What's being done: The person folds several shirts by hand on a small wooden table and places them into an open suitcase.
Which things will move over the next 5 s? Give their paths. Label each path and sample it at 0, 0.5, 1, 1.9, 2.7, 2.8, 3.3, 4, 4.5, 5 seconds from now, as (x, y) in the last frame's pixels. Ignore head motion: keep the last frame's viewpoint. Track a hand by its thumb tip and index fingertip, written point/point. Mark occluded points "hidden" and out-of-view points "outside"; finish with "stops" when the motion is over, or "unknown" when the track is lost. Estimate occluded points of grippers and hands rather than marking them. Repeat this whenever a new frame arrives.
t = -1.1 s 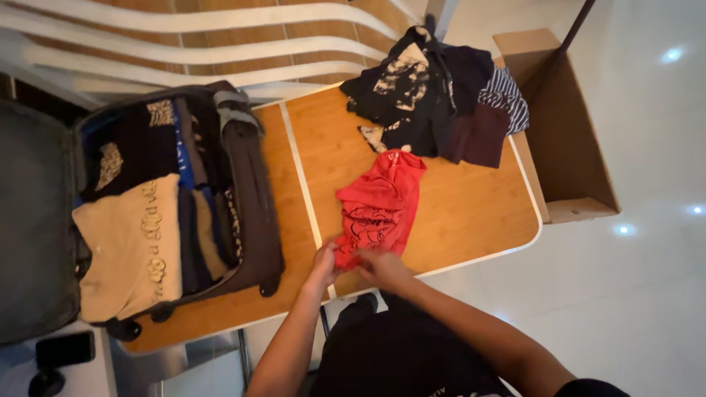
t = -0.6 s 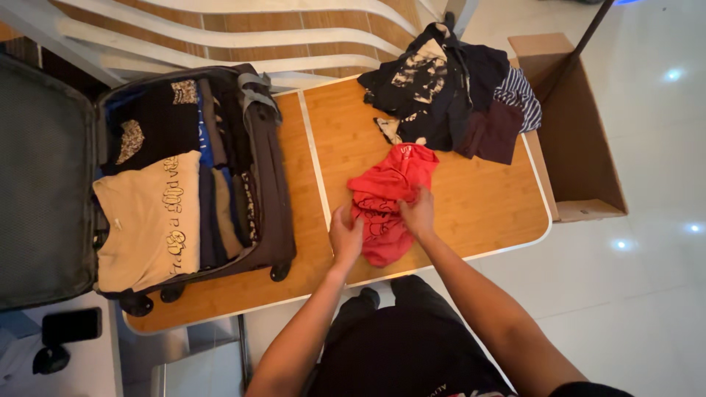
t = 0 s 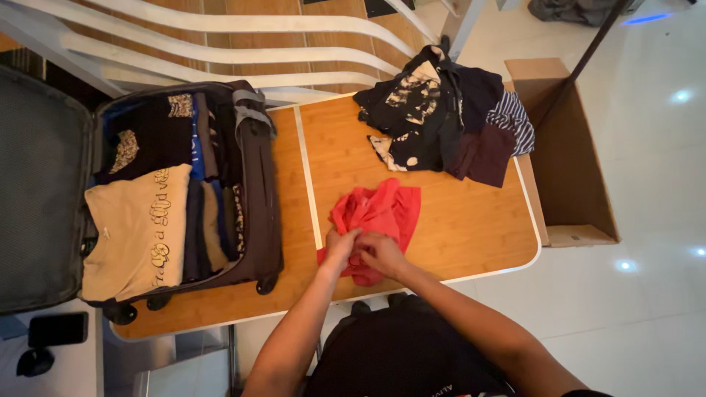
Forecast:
red t-shirt with black spider logo: (377, 221) (379, 233) (377, 233) (382, 204) (378, 189) (378, 197) (379, 196) (379, 192) (377, 195) (369, 207)
left hand: (360, 227)/(353, 220) (352, 237)/(346, 227) (357, 219)/(360, 218) (351, 166)/(373, 160) (333, 243)/(332, 232) (333, 253)/(322, 248) (345, 264)/(342, 260) (353, 256)/(352, 253) (346, 283)/(336, 280) (318, 287)/(319, 287)
right hand: (363, 254)/(359, 248) (380, 205)/(384, 200) (381, 209)/(380, 208) (385, 213)/(382, 217) (430, 231)/(432, 226) (430, 250)/(435, 246) (416, 244)/(415, 242) (412, 252)/(413, 243) (384, 258)/(379, 231) (388, 250)/(385, 247)

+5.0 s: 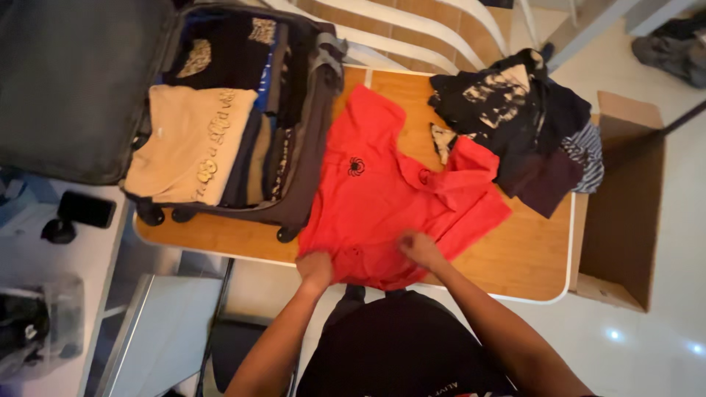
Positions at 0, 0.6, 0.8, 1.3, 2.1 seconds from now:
red t-shirt with black spider logo: (395, 201) (380, 206) (377, 210) (388, 209) (422, 211)
left hand: (323, 263)/(324, 264) (442, 207)/(434, 176) (450, 203)/(446, 166) (478, 178)/(467, 182) (493, 234)/(496, 225)
right hand: (402, 248)/(399, 243) (447, 228)/(446, 214) (446, 230)/(447, 220) (467, 273)/(475, 273) (490, 294)/(504, 285)

